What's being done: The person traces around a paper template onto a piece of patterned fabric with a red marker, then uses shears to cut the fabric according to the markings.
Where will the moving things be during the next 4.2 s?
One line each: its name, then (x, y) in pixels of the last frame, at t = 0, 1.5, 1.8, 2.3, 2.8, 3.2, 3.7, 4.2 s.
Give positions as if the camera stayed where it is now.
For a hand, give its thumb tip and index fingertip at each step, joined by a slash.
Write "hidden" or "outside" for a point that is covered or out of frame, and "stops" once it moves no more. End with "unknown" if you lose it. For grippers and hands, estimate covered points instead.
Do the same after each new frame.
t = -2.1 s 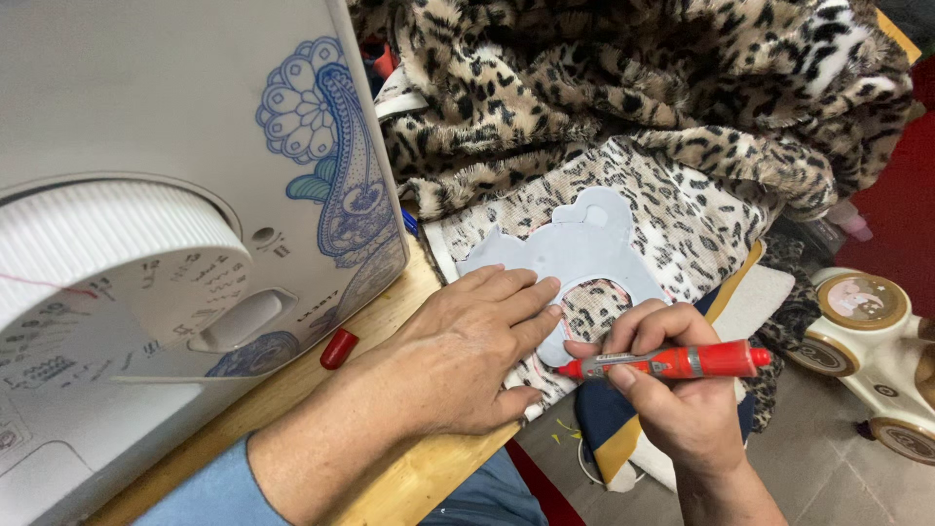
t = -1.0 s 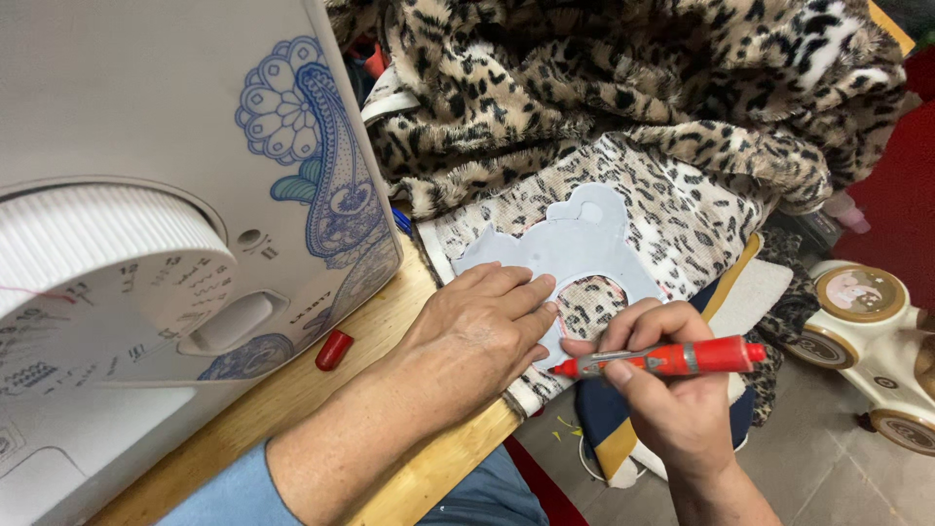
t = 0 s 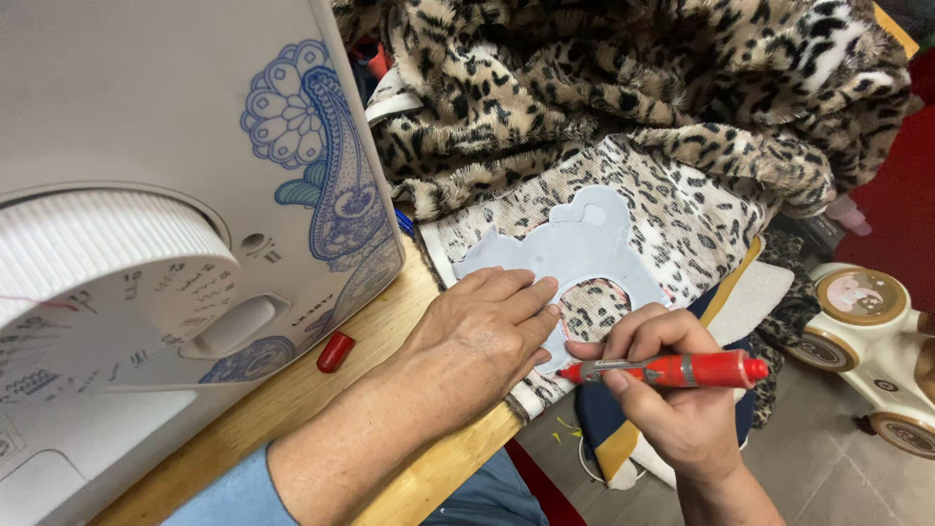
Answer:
red marker: (665, 371) (554, 234) (563, 255) (572, 284) (574, 280) (575, 276) (575, 298) (574, 270)
left hand: (544, 357)/(554, 313) (574, 394)/(563, 338) (570, 405)/(558, 367) (574, 413)/(563, 377) (571, 412)/(566, 377) (568, 398)/(568, 379) (571, 405)/(569, 380) (569, 393)/(568, 378)
right hand: (611, 370)/(635, 364) (529, 251)/(539, 230) (534, 280)/(543, 258) (541, 315)/(551, 295) (538, 308)/(548, 291) (538, 302)/(550, 285) (542, 327)/(553, 309) (536, 295)/(548, 281)

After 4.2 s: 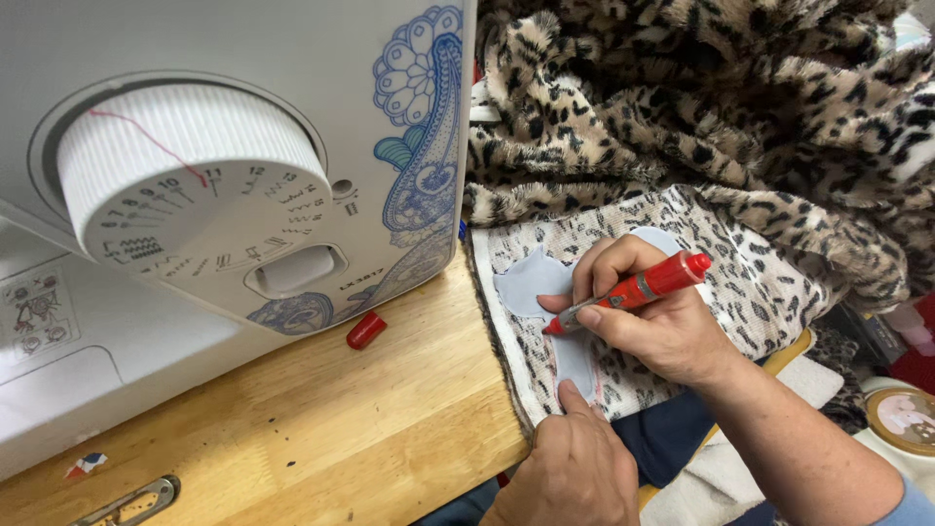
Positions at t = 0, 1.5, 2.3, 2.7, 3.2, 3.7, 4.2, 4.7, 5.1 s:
red marker: (628, 295) (609, 299) (627, 298) (626, 299) (620, 302) (627, 275) (608, 243) (604, 259) (598, 279)
left hand: (593, 426)/(594, 411) (562, 468)/(550, 343) (561, 466)/(549, 339) (565, 468)/(549, 335) (568, 468)/(548, 336) (570, 470)/(550, 341) (580, 462)/(550, 341) (606, 393)/(599, 353) (607, 401)/(593, 349)
right hand: (584, 311)/(598, 301) (569, 314)/(587, 302) (585, 311)/(604, 303) (583, 313)/(600, 305) (576, 314)/(595, 306) (591, 287)/(611, 270) (578, 253)/(598, 232) (571, 270)/(588, 251) (558, 295)/(575, 280)

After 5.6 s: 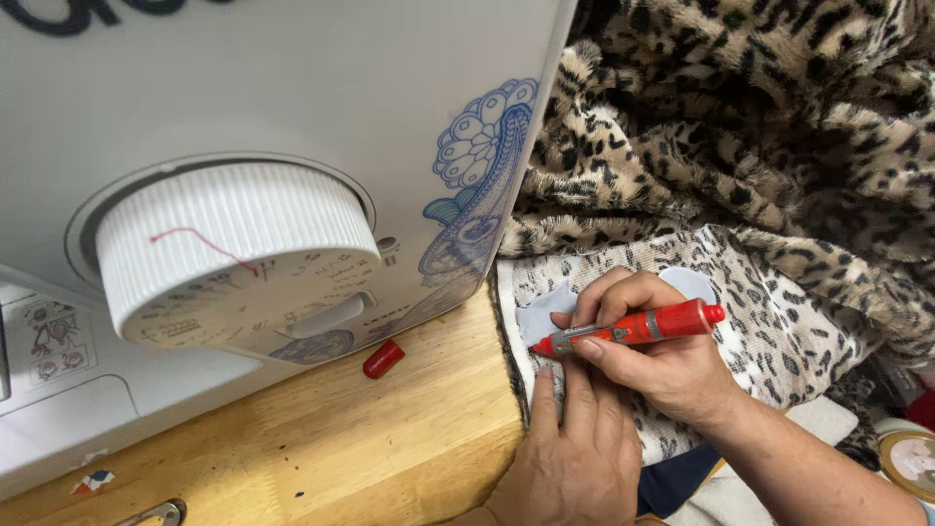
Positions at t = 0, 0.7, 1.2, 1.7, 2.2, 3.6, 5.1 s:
red marker: (628, 330) (624, 328) (618, 322) (637, 302) (609, 299) (605, 304) (600, 294)
left hand: (654, 460)/(623, 382) (677, 489)/(620, 371) (683, 508)/(617, 370) (630, 449)/(619, 390) (607, 425)/(599, 381) (579, 387)/(577, 355) (577, 389)/(577, 374)
right hand: (586, 344)/(609, 326) (581, 341)/(603, 326) (582, 337)/(600, 317) (595, 317)/(616, 301) (568, 315)/(590, 299) (563, 320)/(581, 306) (565, 307)/(584, 290)

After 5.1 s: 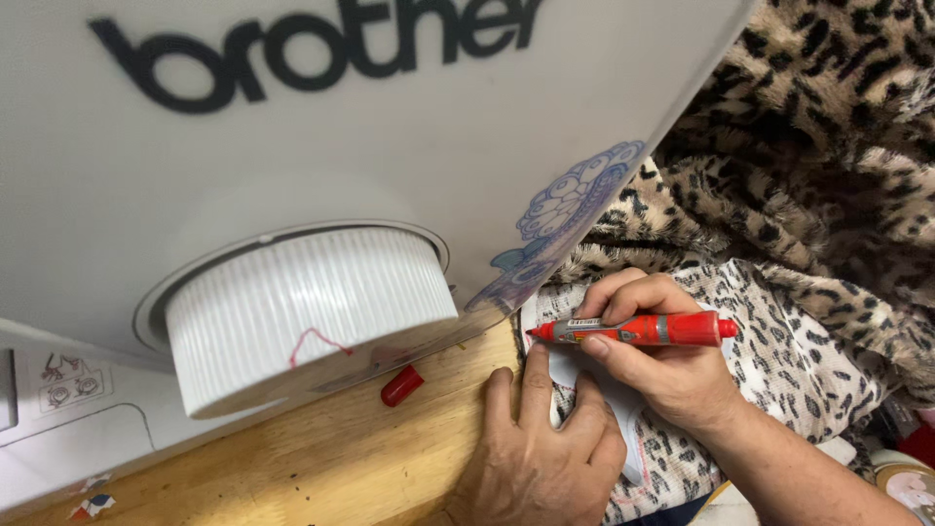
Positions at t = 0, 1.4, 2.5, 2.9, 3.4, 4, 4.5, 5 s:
red marker: (633, 330) (662, 333) (666, 334) (686, 332) (654, 341) (679, 335) (717, 302) (672, 333)
right hand: (594, 341)/(616, 324) (612, 333)/(640, 327) (615, 334)/(645, 328) (632, 323)/(663, 321) (601, 338)/(630, 337) (624, 325)/(656, 325) (670, 288)/(707, 286) (621, 329)/(650, 324)

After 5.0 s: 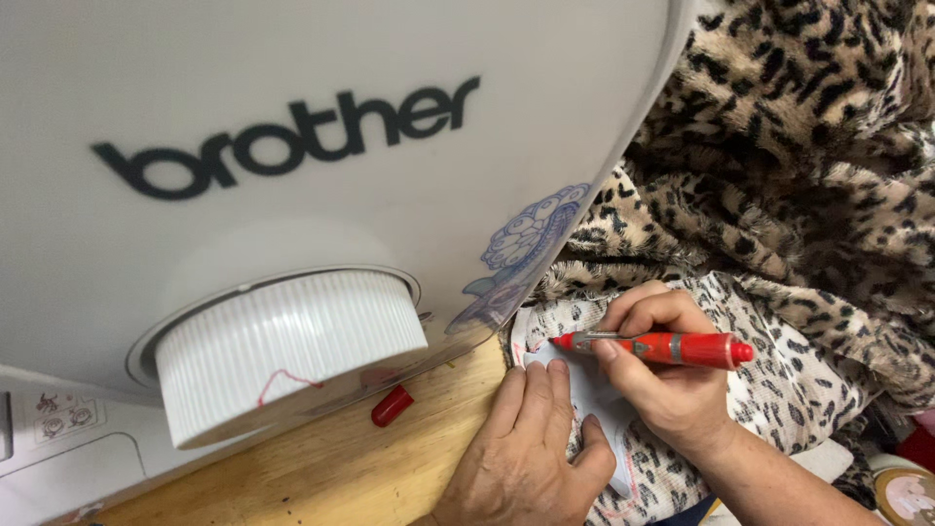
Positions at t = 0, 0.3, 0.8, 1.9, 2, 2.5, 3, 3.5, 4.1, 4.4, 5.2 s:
red marker: (652, 346) (640, 348) (651, 341) (675, 329) (670, 331) (677, 323) (674, 319) (676, 321) (676, 322) (667, 318) (680, 321)
left hand: (588, 438)/(589, 427) (591, 436)/(588, 429) (607, 447)/(589, 401) (621, 518)/(587, 390) (621, 517)/(589, 390) (618, 512)/(588, 392) (623, 514)/(589, 390) (618, 489)/(582, 367) (626, 498)/(582, 363) stops
right hand: (603, 344)/(630, 338) (589, 346)/(615, 341) (599, 332)/(628, 331) (627, 315)/(657, 318) (620, 318)/(650, 321) (629, 308)/(657, 313) (625, 306)/(653, 307) (629, 316)/(656, 315) (628, 312)/(655, 313) (621, 307)/(646, 310) (632, 313)/(661, 312)

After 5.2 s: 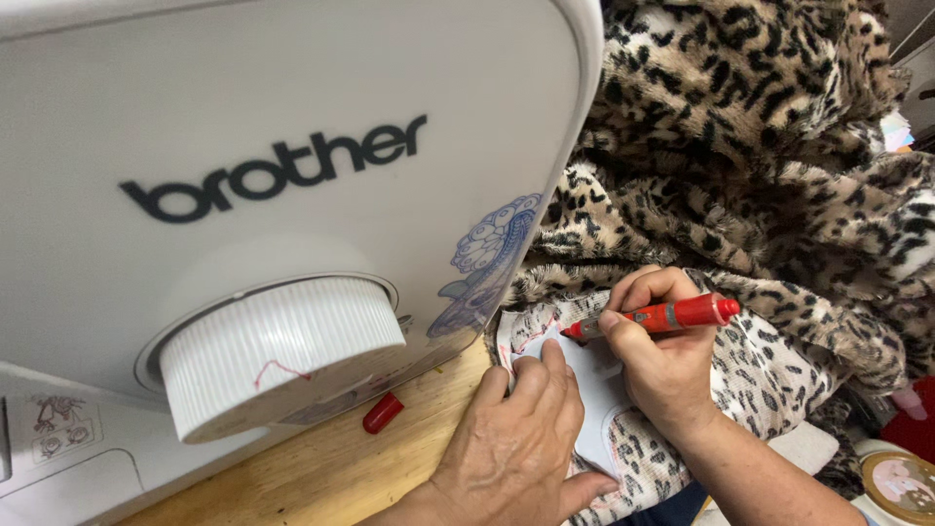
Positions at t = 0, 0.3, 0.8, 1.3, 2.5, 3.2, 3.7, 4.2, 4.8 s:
red marker: (652, 319) (663, 323) (661, 326) (659, 323) (685, 340) (679, 357) (696, 352) (705, 342) (745, 322)
left hand: (609, 486)/(565, 360) (632, 494)/(566, 380) (631, 485)/(571, 375) (629, 483)/(571, 373) (632, 482)/(589, 358) (630, 482)/(588, 358) (632, 481)/(586, 356) (635, 479)/(587, 359) (583, 411)/(609, 385)
right hand: (608, 313)/(634, 311) (619, 318)/(646, 318) (616, 319)/(644, 323) (614, 321)/(639, 326) (640, 337)/(662, 329) (631, 346)/(654, 347) (648, 337)/(671, 341) (658, 331)/(677, 329) (705, 309)/(734, 306)

